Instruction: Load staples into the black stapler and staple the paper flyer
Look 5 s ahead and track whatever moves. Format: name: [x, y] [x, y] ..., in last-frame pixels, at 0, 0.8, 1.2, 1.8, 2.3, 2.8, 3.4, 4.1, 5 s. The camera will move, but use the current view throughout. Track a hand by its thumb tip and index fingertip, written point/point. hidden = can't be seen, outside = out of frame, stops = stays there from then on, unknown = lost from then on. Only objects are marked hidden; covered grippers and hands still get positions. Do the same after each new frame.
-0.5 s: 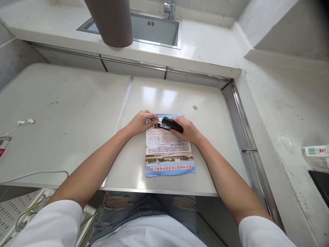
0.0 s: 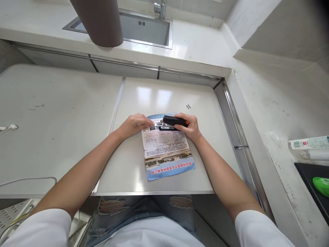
black stapler: [174, 123] [166, 127] [187, 109] [181, 123] [180, 125] [180, 128] [176, 130] hidden [187, 127]
blue and white paper flyer: [167, 148] [166, 146] [160, 145] [150, 136] stops
left hand: [151, 126]/[154, 126] [154, 125]/[155, 123] [143, 117]/[146, 118] [133, 111]/[134, 111] [136, 110]/[136, 107] [156, 136]/[165, 129] [156, 139]/[168, 136] stops
right hand: [174, 125]/[172, 118] [164, 131]/[163, 124] [185, 111]/[187, 105] [178, 127]/[177, 121] [176, 127]/[170, 120] [174, 128]/[169, 125] [171, 122]/[177, 132] [171, 124]/[174, 133] [167, 126]/[168, 128]

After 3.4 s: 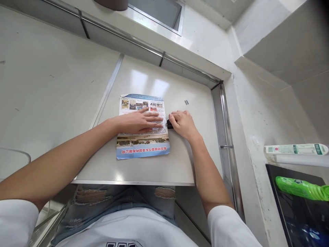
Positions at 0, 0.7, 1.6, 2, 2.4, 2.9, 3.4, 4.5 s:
black stapler: [172, 123] hidden [183, 123] [183, 124] [177, 119] [180, 113] [157, 113] [195, 120]
blue and white paper flyer: [142, 128] [143, 127] [143, 127] [142, 128] [141, 127] [143, 128] [144, 132] [181, 130]
left hand: [152, 130]/[164, 129] [152, 131]/[164, 130] [151, 131]/[161, 130] [151, 130]/[160, 130] [151, 130]/[159, 131] [151, 130]/[158, 132] [145, 118]/[145, 120] [135, 103]/[134, 107]
right hand: [169, 114]/[174, 125] [169, 117]/[170, 126] [164, 118]/[164, 121] [164, 118]/[164, 121] [169, 118]/[175, 115] [176, 114]/[182, 113] [156, 116]/[158, 115] [211, 105]/[206, 115]

